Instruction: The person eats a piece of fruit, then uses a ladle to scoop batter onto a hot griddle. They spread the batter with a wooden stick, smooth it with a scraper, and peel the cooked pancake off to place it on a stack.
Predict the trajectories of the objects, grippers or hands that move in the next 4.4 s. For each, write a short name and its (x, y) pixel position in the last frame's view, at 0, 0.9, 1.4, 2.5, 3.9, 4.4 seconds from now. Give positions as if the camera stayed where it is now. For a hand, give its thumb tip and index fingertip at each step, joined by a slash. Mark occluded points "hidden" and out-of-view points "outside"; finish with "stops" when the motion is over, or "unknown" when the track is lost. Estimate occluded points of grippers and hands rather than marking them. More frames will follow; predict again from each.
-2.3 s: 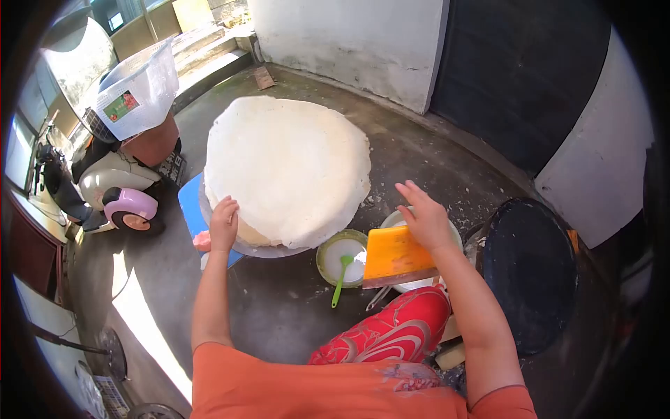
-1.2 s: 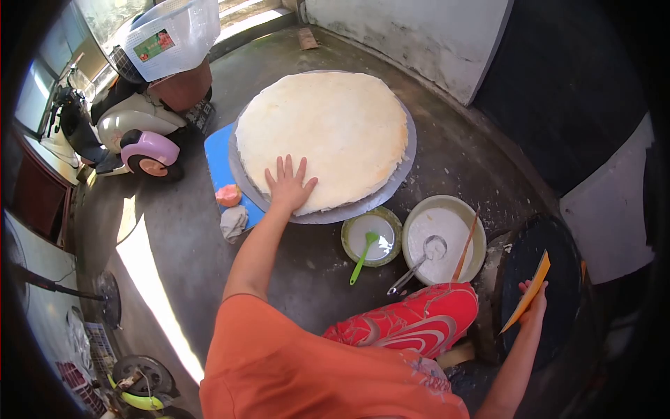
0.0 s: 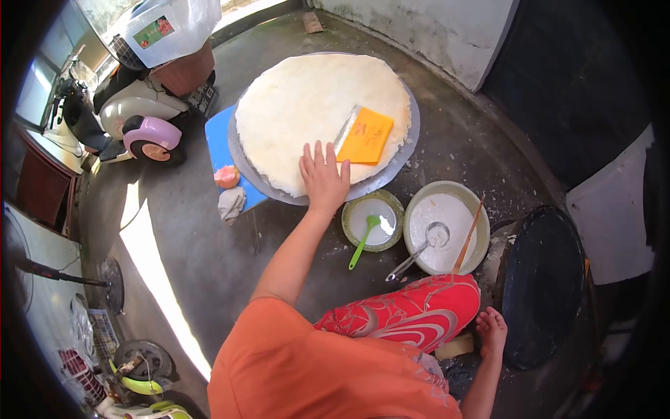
left hand: (347, 162)/(326, 143) (367, 242)/(367, 217) (240, 174)/(208, 178) unknown
right hand: (492, 312)/(489, 309) (458, 314)/(455, 310) (460, 312)/(455, 308) outside (479, 347)/(493, 328) (480, 337)/(488, 322)

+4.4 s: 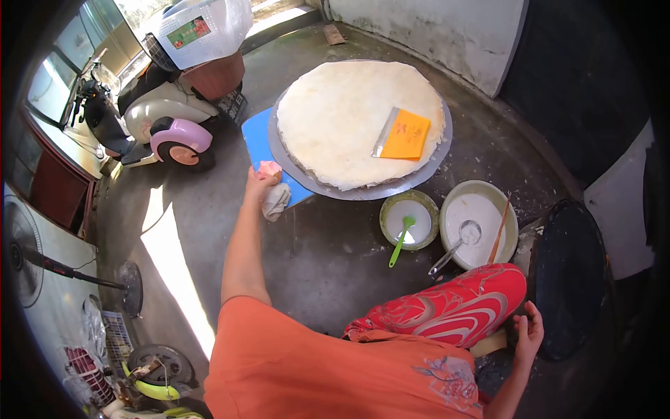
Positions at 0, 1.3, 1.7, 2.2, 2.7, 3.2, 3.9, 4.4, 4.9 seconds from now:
long flat wooden stick: (499, 233) (499, 233) (563, 226) (590, 255) (584, 257) (582, 277) (578, 347) (498, 239) (446, 232)
green plastic brush: (401, 240) (401, 240) (401, 240) (401, 240) (401, 240) (401, 240) (401, 240) (401, 240) (421, 236)
left hand: (277, 176)/(257, 164) (421, 292)/(423, 283) (427, 275)/(428, 271) (432, 281)/(435, 273) (437, 278)/(440, 271) (441, 275)/(444, 269) (438, 269)/(440, 264) (411, 259)/(408, 238) (408, 252)/(406, 256)
right hand: (524, 316)/(530, 302) (472, 285)/(477, 287) (544, 281)/(541, 279) (586, 295)/(591, 287) (583, 309)/(587, 308) (559, 317)/(570, 302) (547, 370)/(558, 369) (530, 275)/(529, 261) (473, 244)/(468, 240)

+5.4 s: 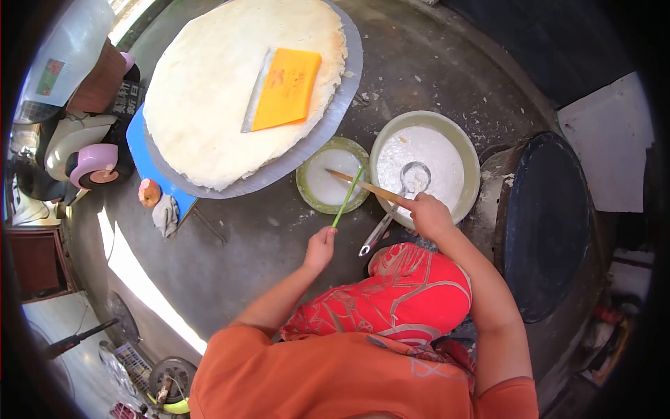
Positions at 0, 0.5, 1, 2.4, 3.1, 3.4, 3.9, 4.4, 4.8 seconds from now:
long flat wooden stick: (373, 189) (383, 198) (419, 202) (499, 261) (501, 263) (506, 260) (505, 257) (504, 253) (515, 267)
green plastic brush: (348, 197) (328, 194) (338, 194) (416, 224) stops
metal ladle: (393, 211) (393, 211) (393, 211) (417, 194) (402, 181) (433, 205) (422, 203) (425, 215) (435, 209)
left hand: (329, 226)/(331, 228) (317, 221)/(312, 216) (325, 220)/(328, 225) (397, 212)/(388, 212) (390, 208)/(382, 206) (425, 218)/(427, 224) (408, 215)/(399, 213) (418, 221)/(420, 231) (419, 231)/(424, 239)
right hand: (415, 215)/(404, 203) (438, 233)/(428, 222) (464, 245)/(457, 230) (492, 334)/(499, 321) (493, 338)/(500, 325) (495, 337)/(503, 324) (494, 336)/(503, 322) (492, 333)/(500, 321) (490, 343)/(496, 334)

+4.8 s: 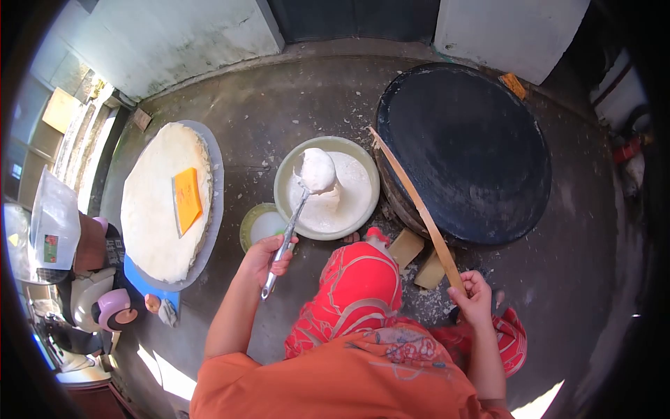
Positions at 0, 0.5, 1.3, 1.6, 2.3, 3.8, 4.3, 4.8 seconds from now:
long flat wooden stick: (421, 207) (437, 201) (436, 139) (448, 142) (425, 130) (470, 108) (465, 112) (500, 115)
metal ladle: (296, 215) (310, 134) (395, 120) (401, 115) (408, 68) (330, 199) stops
left hand: (282, 237)/(294, 240) (289, 174)/(309, 178) (392, 152)/(395, 148) (396, 138)/(399, 137) (384, 88)/(408, 85) (319, 219)/(330, 211) stops
right hand: (452, 289)/(455, 278) (466, 280)/(470, 263) (465, 201)/(465, 178) (479, 201)/(479, 179) (459, 175)/(457, 153) (478, 148)/(481, 133) (479, 156)/(483, 136) (497, 155)/(506, 138)

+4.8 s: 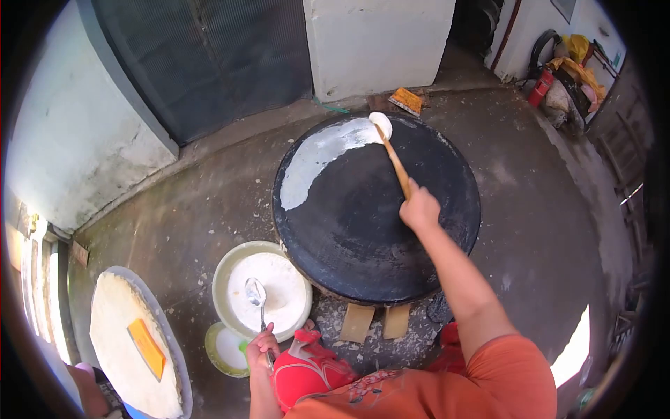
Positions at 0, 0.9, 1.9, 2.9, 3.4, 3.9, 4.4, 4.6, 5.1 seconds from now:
long flat wooden stick: (395, 160) (395, 169) (459, 168) (422, 178) (414, 187) (411, 188) (377, 217) (382, 211) (364, 242)
metal ladle: (262, 318) (261, 316) (243, 320) (258, 317) (257, 318) (254, 321) (253, 322) (250, 321) (247, 326)
left hand: (262, 332)/(268, 325) (260, 328)/(267, 321) (243, 335)/(252, 324) (255, 332)/(271, 324) (254, 333)/(269, 325) (251, 334)/(265, 326) (251, 335)/(265, 329) (249, 336)/(264, 330) (245, 337)/(260, 331)
right hand: (406, 203)/(410, 180) (413, 222)/(416, 195) (471, 196)/(467, 186) (441, 204)/(438, 196) (434, 207)/(431, 198) (422, 218)/(419, 209) (408, 232)/(402, 224) (410, 236)/(406, 226) (400, 263)/(395, 252)

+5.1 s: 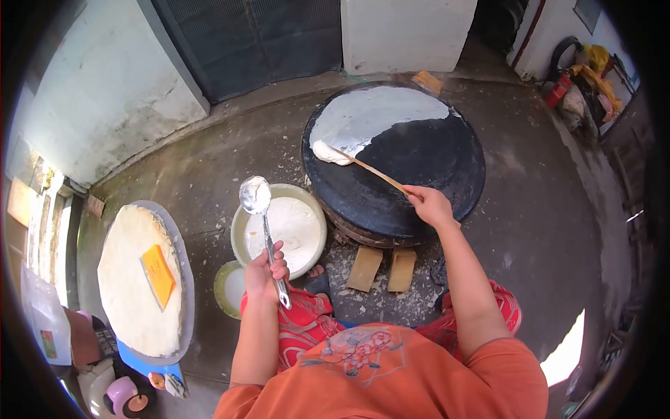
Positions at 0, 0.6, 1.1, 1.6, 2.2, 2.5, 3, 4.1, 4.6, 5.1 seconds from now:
long flat wooden stick: (381, 175) (373, 201) (327, 202) (337, 218) (353, 214) (352, 222) (398, 227) (452, 221) (475, 201) (478, 173)
metal ladle: (268, 238) (261, 244) (258, 244) (252, 246) (253, 250) (257, 250) (259, 248) (271, 243) (280, 238) (286, 232)
left hand: (264, 249)/(280, 243) (257, 254)/(271, 248) (255, 257)/(270, 251) (249, 258)/(265, 253) (250, 258)/(264, 254) (252, 257)/(266, 253) (256, 254)/(270, 251) (266, 246)/(281, 244) (275, 242)/(291, 239) (282, 238)/(295, 234)
right hand: (411, 196)/(407, 188) (386, 257)/(392, 242) (324, 237)/(333, 209) (330, 254)/(343, 227) (345, 255)/(358, 228) (350, 266)/(359, 235) (388, 276)/(400, 246) (459, 258)/(459, 240) (484, 241)/(485, 224) (491, 209)/(487, 194)

